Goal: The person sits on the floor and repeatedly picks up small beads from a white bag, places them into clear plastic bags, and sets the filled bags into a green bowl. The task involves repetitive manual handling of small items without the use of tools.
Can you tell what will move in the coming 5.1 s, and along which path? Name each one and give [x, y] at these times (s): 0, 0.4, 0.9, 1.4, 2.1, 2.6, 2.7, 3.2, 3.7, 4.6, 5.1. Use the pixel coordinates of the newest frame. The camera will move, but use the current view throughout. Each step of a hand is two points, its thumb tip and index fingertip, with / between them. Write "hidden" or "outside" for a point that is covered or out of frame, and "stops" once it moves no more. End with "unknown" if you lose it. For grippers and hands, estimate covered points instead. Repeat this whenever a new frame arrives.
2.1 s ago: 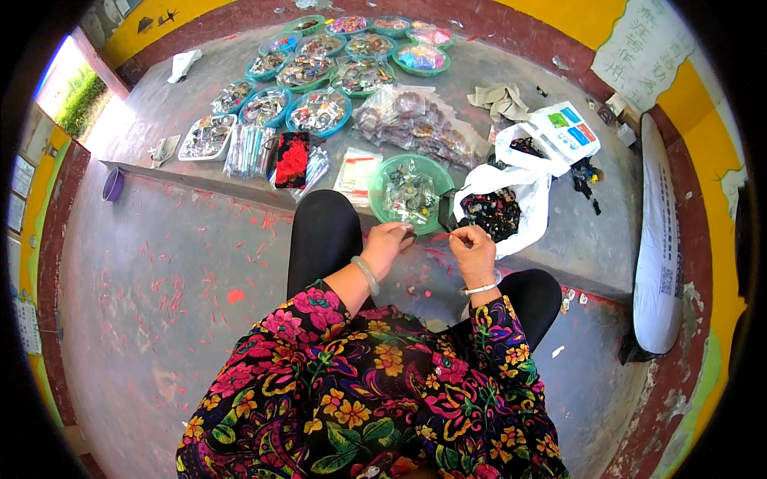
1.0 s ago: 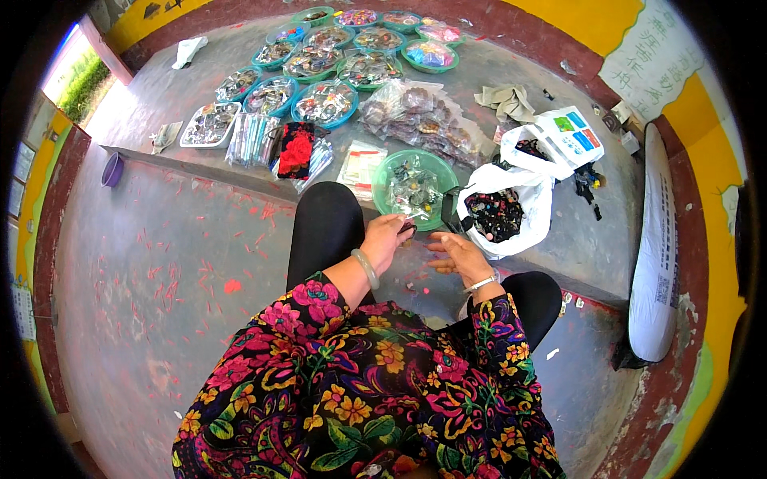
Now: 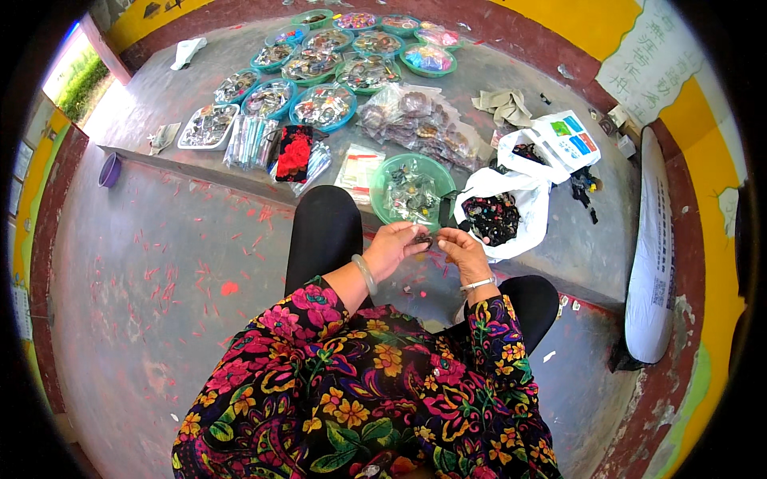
small clear bag with dark cord and yellow bead: [423, 238] [432, 248] [431, 254] [431, 258] [432, 257] [429, 245] [429, 247] [430, 250] [432, 252] [432, 256] [439, 242]
left hand: [413, 227]/[422, 228] [425, 238]/[434, 238] [426, 240]/[432, 242] [420, 238]/[429, 241] [422, 239]/[430, 239] [421, 234]/[428, 234] [423, 235]/[430, 235] [426, 239]/[432, 238] [423, 234]/[432, 234] [426, 238]/[427, 245] [427, 235]/[429, 240]

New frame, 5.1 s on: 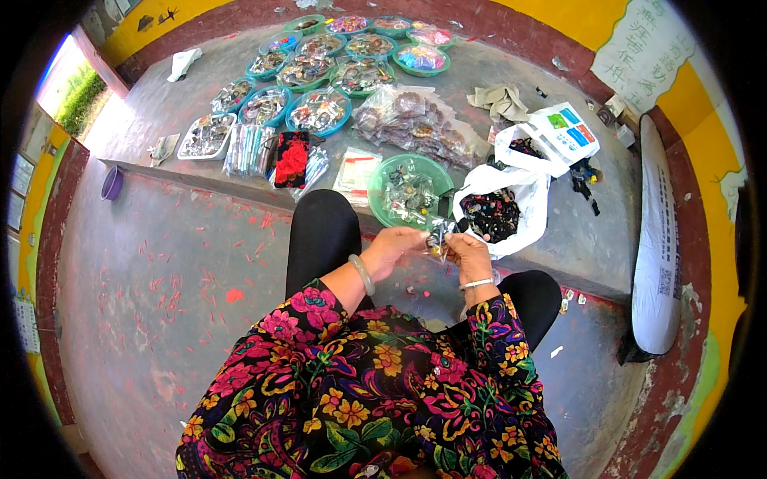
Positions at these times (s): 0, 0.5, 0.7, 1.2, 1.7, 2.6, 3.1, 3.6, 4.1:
small clear bag with dark cord and yellow bead: [437, 241] [442, 250] [445, 249] [447, 247] [435, 246] [439, 241] [422, 227] [419, 207] [419, 207]
left hand: [424, 234]/[427, 240] [429, 253]/[432, 253] [430, 254]/[433, 254] [433, 255]/[435, 255] [433, 255]/[436, 255] [433, 258]/[440, 255] [419, 239]/[421, 238] [390, 198]/[386, 204] [356, 192]/[353, 196]
right hand: [448, 235]/[446, 240] [449, 234]/[448, 230] [452, 234]/[451, 232] [456, 231]/[454, 231] [449, 234]/[446, 234] [453, 233]/[451, 233] [462, 229]/[458, 223] [454, 234]/[446, 231] [445, 241]/[438, 239]

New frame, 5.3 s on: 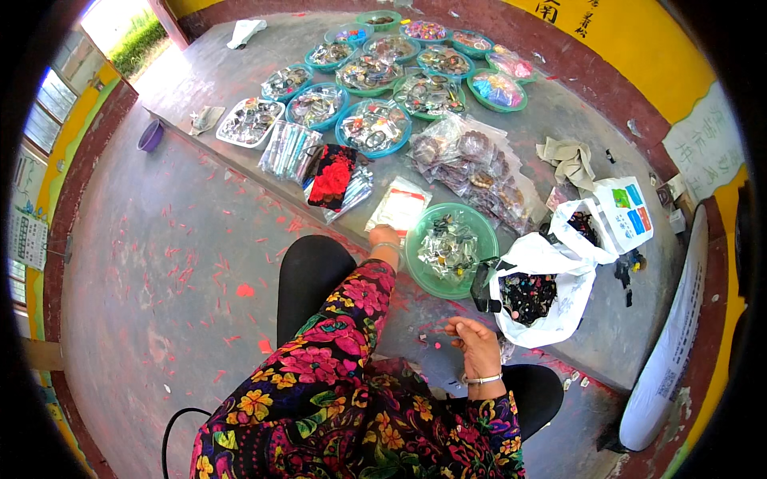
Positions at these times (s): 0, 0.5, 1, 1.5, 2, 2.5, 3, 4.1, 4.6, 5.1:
empty clear plastic bag: hidden [391, 212] [433, 198] [456, 313] [460, 320] [452, 327] [456, 323] [456, 328] stops
left hand: [391, 234]/[388, 236] [382, 220]/[383, 218] [422, 209]/[426, 205] [441, 312]/[445, 317] [456, 317]/[458, 311] [457, 314]/[460, 314] [458, 318]/[463, 318] [454, 321]/[453, 320] [453, 329]/[452, 322] [449, 335]/[455, 332]
right hand: [461, 325]/[453, 321] [459, 326]/[452, 322] [464, 320]/[455, 317] [465, 335]/[470, 318] [466, 323]/[461, 321] [462, 324]/[459, 321] [465, 327]/[464, 324] [472, 335]/[475, 328] [465, 333]/[467, 329] [462, 334]/[463, 329]

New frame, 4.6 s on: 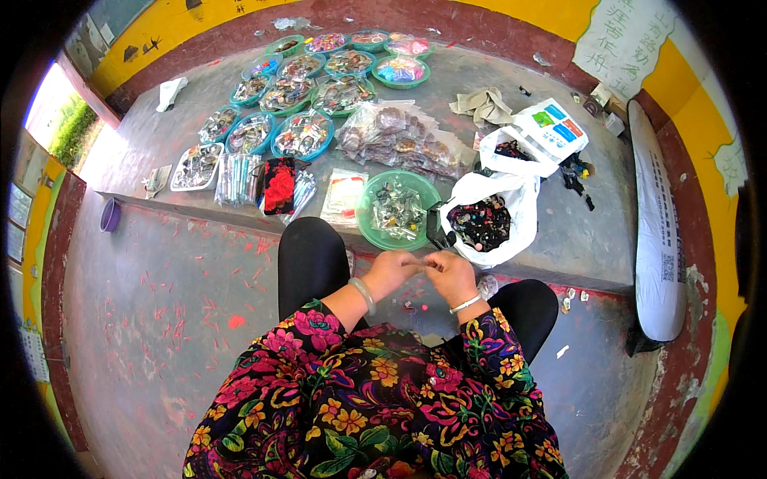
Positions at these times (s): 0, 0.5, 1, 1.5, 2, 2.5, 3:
left hand: [419, 269]/[417, 265] [419, 277]/[424, 274] [423, 286]/[426, 279] [423, 287]/[428, 279] [421, 286]/[425, 277] [421, 275]/[426, 268] [421, 260]/[424, 256]
right hand: [429, 265]/[430, 262] [428, 268]/[428, 265] [425, 271]/[427, 272] [423, 276]/[423, 278] [425, 276]/[421, 274] [432, 265]/[429, 257] [429, 261]/[431, 249]

